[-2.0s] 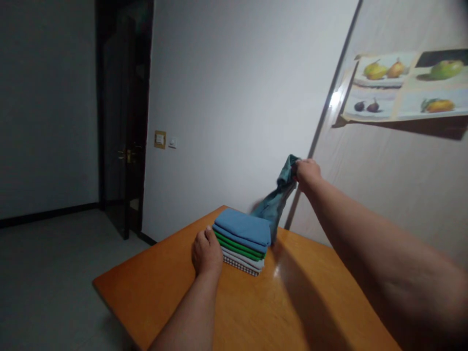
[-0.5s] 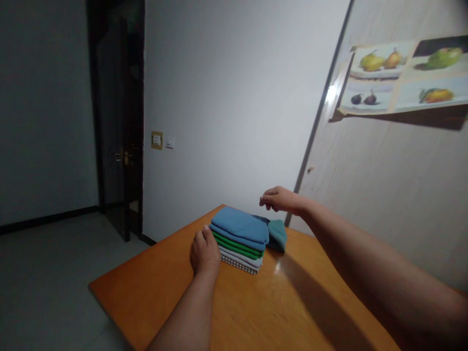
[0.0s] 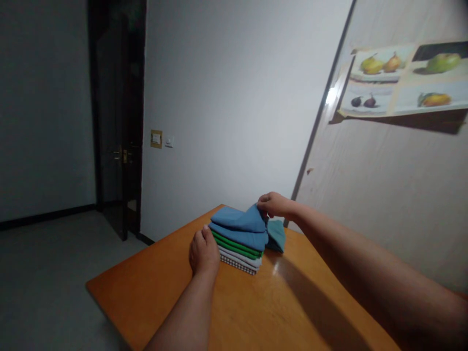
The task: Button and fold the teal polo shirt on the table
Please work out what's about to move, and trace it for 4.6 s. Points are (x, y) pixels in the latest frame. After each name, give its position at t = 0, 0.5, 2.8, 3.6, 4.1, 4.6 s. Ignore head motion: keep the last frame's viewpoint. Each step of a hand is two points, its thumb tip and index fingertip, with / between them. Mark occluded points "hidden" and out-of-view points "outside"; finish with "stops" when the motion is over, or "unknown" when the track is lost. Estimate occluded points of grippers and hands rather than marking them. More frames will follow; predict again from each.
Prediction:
blue shirt: (241, 224) (267, 202) (306, 272) stops
green shirt: (237, 247) (237, 247) (288, 217) (307, 229) stops
light gray shirt: (240, 258) (240, 258) (240, 258) (238, 241) (239, 219) (279, 194)
right hand: (257, 206)/(260, 208) (284, 157)/(284, 160) (284, 180)/(282, 177) (261, 237)/(257, 240) (265, 170)/(265, 171) (301, 131)/(294, 132)

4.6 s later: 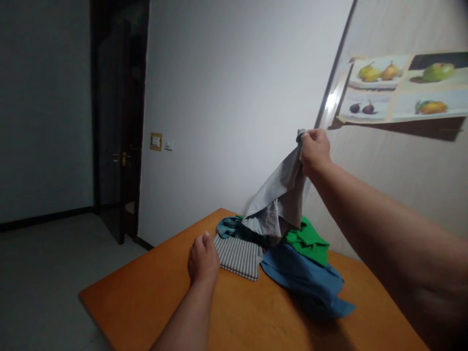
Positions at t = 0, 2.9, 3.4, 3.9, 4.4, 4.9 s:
green shirt: (307, 241) (307, 241) (307, 241) (307, 241) (278, 214) (280, 278)
light gray shirt: (279, 200) (273, 275) (279, 234) (268, 273) stops
striped shirt: (238, 256) (262, 239) (269, 197) (239, 255) stops
left hand: (206, 234)/(209, 240) (207, 235)/(208, 239) (202, 230)/(201, 232) (219, 232)/(202, 226) (221, 241)/(227, 231) (238, 242)/(231, 230)
right hand: (302, 137)/(294, 138) (278, 227)/(281, 228) (283, 179)/(291, 169) (287, 223)/(290, 222) (291, 194)/(288, 194) (279, 220)/(282, 220)

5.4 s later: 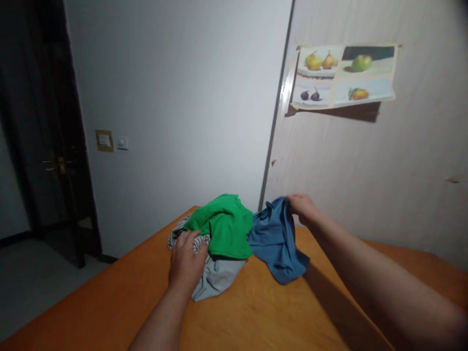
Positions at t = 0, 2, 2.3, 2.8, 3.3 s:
teal polo shirt: hidden (288, 196) (280, 184) (220, 217) (230, 201)
blue shirt: (279, 239) (222, 229) stops
left hand: (203, 242)/(200, 232) (201, 247)/(202, 244) (204, 245)/(202, 249) (182, 238)/(178, 228) (189, 235)/(191, 226)
right hand: (282, 197)/(281, 199) (296, 150)/(299, 150) (269, 138)/(274, 142) (247, 188)/(248, 188) (246, 177)/(245, 176)

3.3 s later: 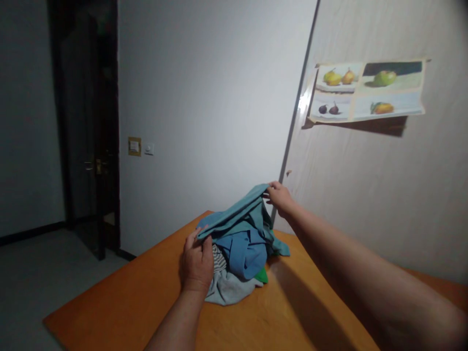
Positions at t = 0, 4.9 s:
teal polo shirt: (245, 209) (246, 288)

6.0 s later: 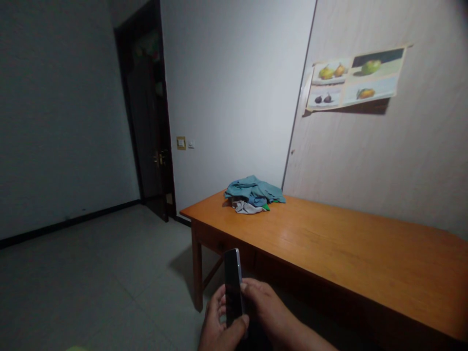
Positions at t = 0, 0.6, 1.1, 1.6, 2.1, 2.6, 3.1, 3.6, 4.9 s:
smartphone: (234, 289) (229, 299) (232, 296) (232, 297) (231, 297) (230, 295) (228, 295) (228, 296) (219, 300)
left hand: (243, 313)/(226, 288) (213, 292)/(221, 287) (207, 296)/(219, 285) (207, 294)/(220, 285) (207, 294)/(220, 288) (203, 293)/(216, 286) (204, 295)/(216, 286) (207, 293)/(222, 285) (233, 316)/(211, 294)
right hand: (240, 285)/(229, 291) (237, 294)/(232, 301) (235, 301)/(236, 297) (243, 282)/(240, 303) (244, 281)/(237, 304) (243, 287)/(233, 301) (237, 303)/(230, 303) (237, 305)/(229, 304) (231, 309)/(219, 311)

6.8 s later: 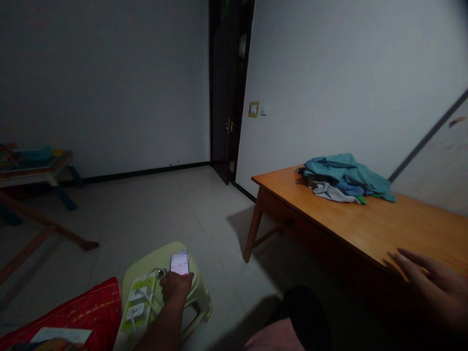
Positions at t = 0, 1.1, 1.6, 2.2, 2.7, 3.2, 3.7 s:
left hand: (191, 272)/(174, 275) (188, 275)/(172, 279) (189, 275)/(172, 280) (228, 286)/(228, 293) (283, 244)/(276, 254) (358, 202)/(346, 213) (358, 207)/(343, 216)

